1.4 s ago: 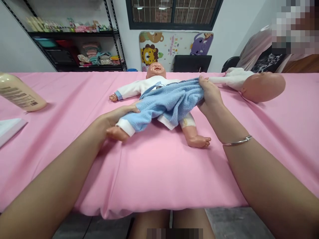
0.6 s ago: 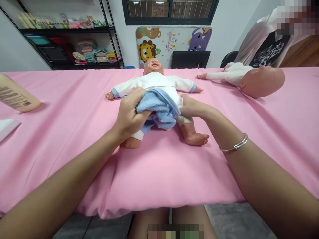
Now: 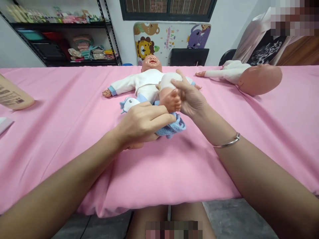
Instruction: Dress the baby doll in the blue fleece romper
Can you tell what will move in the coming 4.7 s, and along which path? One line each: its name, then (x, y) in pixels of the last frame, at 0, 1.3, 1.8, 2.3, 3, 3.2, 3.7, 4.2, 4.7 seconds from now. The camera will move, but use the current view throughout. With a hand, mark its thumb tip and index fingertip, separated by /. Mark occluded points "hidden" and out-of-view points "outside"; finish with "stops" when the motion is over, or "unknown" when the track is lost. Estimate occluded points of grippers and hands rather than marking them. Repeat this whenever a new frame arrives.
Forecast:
blue fleece romper: (167, 126) (164, 106) (159, 111) (157, 115) (155, 114) (155, 115) (155, 115) (156, 116) (156, 119)
baby doll in white top with blue cuffs: (154, 90) (156, 87) (154, 90) (154, 93) (154, 92) (154, 92) (154, 93) (154, 92) (154, 97)
left hand: (164, 121)/(171, 122) (165, 91)/(162, 83) (150, 99)/(147, 97) (141, 99)/(138, 96) (135, 85)/(136, 92) (139, 91)/(139, 98) (140, 90)/(138, 93) (143, 95)/(143, 93) (152, 91)/(152, 90)
right hand: (165, 83)/(169, 69) (173, 92)/(173, 93) (168, 95)/(167, 98) (173, 91)/(178, 92) (172, 90)/(177, 92) (174, 92)/(177, 93) (173, 94)/(175, 98) (167, 91)/(166, 91) (165, 98)/(165, 97)

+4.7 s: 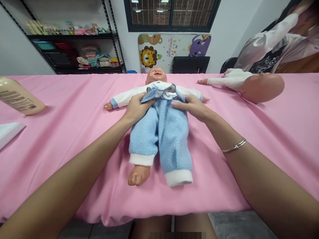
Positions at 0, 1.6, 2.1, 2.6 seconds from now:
blue fleece romper: (160, 125) (160, 121) (162, 117) (167, 117)
right hand: (170, 105)/(169, 103) (179, 103)/(178, 103) (176, 100)/(177, 98) unknown

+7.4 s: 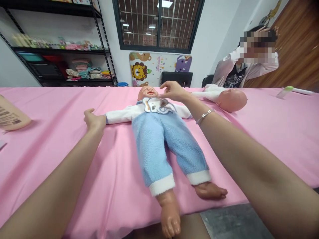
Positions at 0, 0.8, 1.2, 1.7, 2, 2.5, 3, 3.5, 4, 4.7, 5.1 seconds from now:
blue fleece romper: (162, 134) (154, 136) (159, 138) (159, 141) (161, 140) (160, 142) (156, 137) (156, 137) (157, 138) (158, 141) (158, 137)
right hand: (158, 99)/(159, 92) (174, 118)/(176, 117) (177, 113)/(177, 114) (189, 117)/(191, 112) (178, 109)/(176, 102) (174, 117)/(171, 114) (177, 110)/(178, 113) (174, 110)/(177, 110) unknown

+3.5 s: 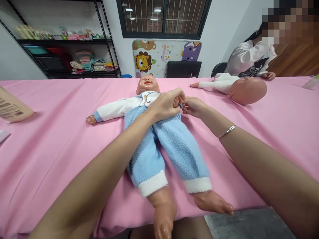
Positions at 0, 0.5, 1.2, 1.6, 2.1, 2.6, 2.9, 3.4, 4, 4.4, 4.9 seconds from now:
baby doll in white top with blue cuffs: (151, 112) (153, 113) (157, 115) (158, 115) (157, 116) (156, 113) stops
left hand: (175, 108)/(184, 103) (184, 113)/(197, 107) (175, 116)/(180, 115) (127, 111)/(127, 106) (139, 105)/(133, 115) (134, 103)/(129, 111) (141, 111)/(137, 113) (138, 112)/(133, 115) (134, 119)/(134, 116) (133, 120)/(134, 118) (136, 121)/(135, 120)

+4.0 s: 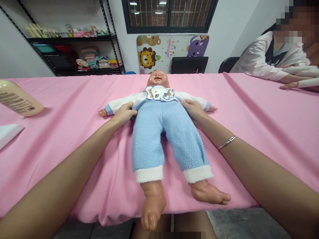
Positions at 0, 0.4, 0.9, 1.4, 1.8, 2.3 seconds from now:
left hand: (138, 115)/(138, 111) (137, 116)/(138, 113) (140, 116)/(139, 115) (140, 116)/(139, 115) (144, 119)/(142, 109) (147, 110)/(143, 106)
right hand: (177, 98)/(178, 106) (179, 97)/(176, 106) (176, 99)/(178, 108) (179, 98)/(179, 108) (177, 99)/(176, 107) (174, 98)/(169, 101)

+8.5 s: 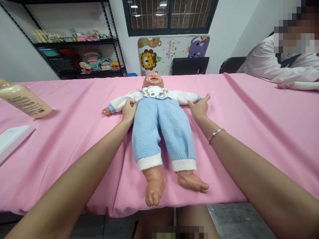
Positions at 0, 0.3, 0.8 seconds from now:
left hand: (136, 105)/(135, 104) (140, 98)/(140, 108) (142, 102)/(139, 105)
right hand: (190, 102)/(207, 94) (175, 100)/(180, 108) (176, 102)/(179, 100)

